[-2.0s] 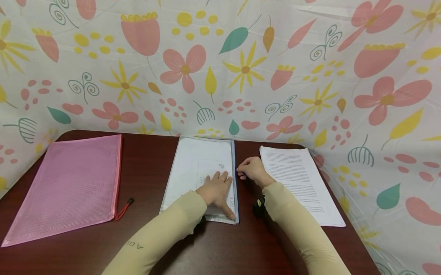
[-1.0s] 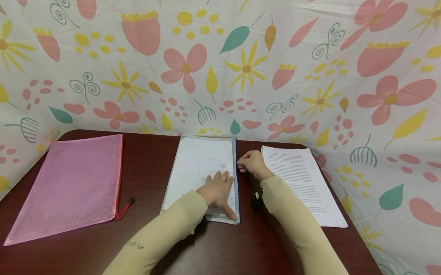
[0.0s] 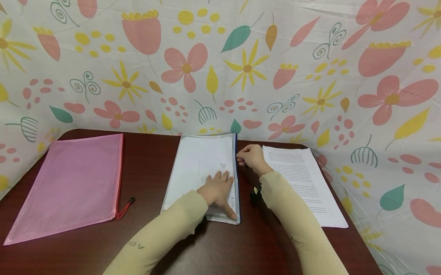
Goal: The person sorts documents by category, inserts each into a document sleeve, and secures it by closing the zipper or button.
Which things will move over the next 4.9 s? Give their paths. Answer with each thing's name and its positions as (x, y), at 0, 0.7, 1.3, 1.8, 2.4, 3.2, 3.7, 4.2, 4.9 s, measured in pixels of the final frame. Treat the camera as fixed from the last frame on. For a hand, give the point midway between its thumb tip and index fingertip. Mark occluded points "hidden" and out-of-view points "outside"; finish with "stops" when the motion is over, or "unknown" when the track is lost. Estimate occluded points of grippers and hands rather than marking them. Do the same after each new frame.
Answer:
clear document sleeve with blue zipper: (204, 176) (204, 175) (204, 174) (204, 173) (204, 175) hidden hidden (221, 179) (229, 180)
right hand: (245, 154) (244, 147) (245, 139) (245, 131) (246, 139) (254, 160) (282, 171) (305, 176) (321, 182)

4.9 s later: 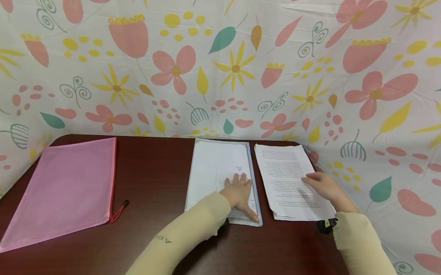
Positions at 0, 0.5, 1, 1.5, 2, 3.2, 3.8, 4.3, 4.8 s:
pink mesh sleeve with red zipper: (67, 186) (67, 186) (67, 186) (67, 186) (67, 186) hidden hidden (73, 185) (92, 181)
stack of printed text pages: (289, 181) (291, 181) (292, 181) (292, 181) (293, 181) (292, 182) (292, 182) (294, 179) (299, 175)
left hand: (261, 199) (266, 198) (255, 187) (225, 178) (197, 169) unknown
right hand: (312, 177) (316, 179) (320, 179) (320, 183) (322, 184) (320, 188) (325, 189) (330, 180) (336, 176)

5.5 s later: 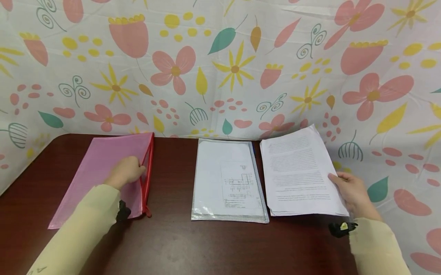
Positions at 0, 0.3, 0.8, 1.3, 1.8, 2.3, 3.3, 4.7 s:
pink mesh sleeve with red zipper: (110, 178) (121, 177) (141, 176) (155, 174) (163, 175) (170, 175) (181, 177) (185, 176)
stack of printed text pages: (298, 173) (297, 174) (300, 172) (297, 171) (295, 171) (293, 170) (288, 171) (257, 176)
left hand: (147, 171) (156, 171) (171, 171) (182, 168) (191, 169) (199, 172) (211, 173) (213, 171)
right hand: (335, 174) (334, 175) (337, 174) (334, 173) (332, 172) (331, 173) (325, 173) (291, 172)

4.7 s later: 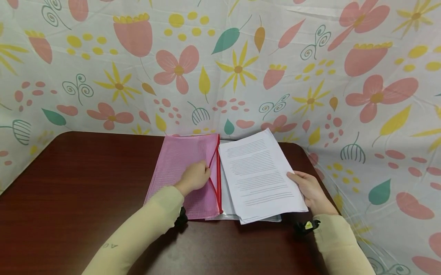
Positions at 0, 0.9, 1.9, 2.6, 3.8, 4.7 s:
stack of printed text pages: (258, 176) (248, 168) (243, 168) (240, 174) (242, 169) (239, 167)
right hand: (293, 173) (281, 165) (276, 166) (273, 171) (274, 166) (273, 165)

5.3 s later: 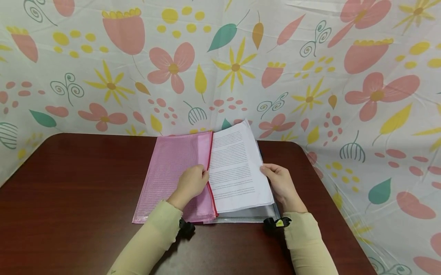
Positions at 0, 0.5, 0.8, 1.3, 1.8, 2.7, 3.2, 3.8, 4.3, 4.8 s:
stack of printed text pages: (232, 169) (229, 169) (227, 168) (226, 168) (222, 168) (216, 168) (213, 169) (211, 169) stops
right hand: (267, 166) (264, 167) (263, 167) (261, 166) (258, 168) (251, 168) (248, 169) (245, 169) (244, 170) (245, 165)

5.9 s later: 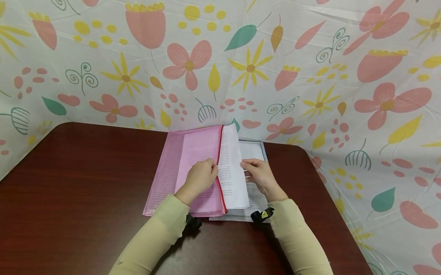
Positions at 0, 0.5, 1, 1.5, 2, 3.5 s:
stack of printed text pages: (212, 169) (207, 169) (204, 169) (203, 168) (200, 169) (194, 170)
right hand: (248, 162) (245, 163) (242, 165) (241, 165) (238, 166) (230, 167)

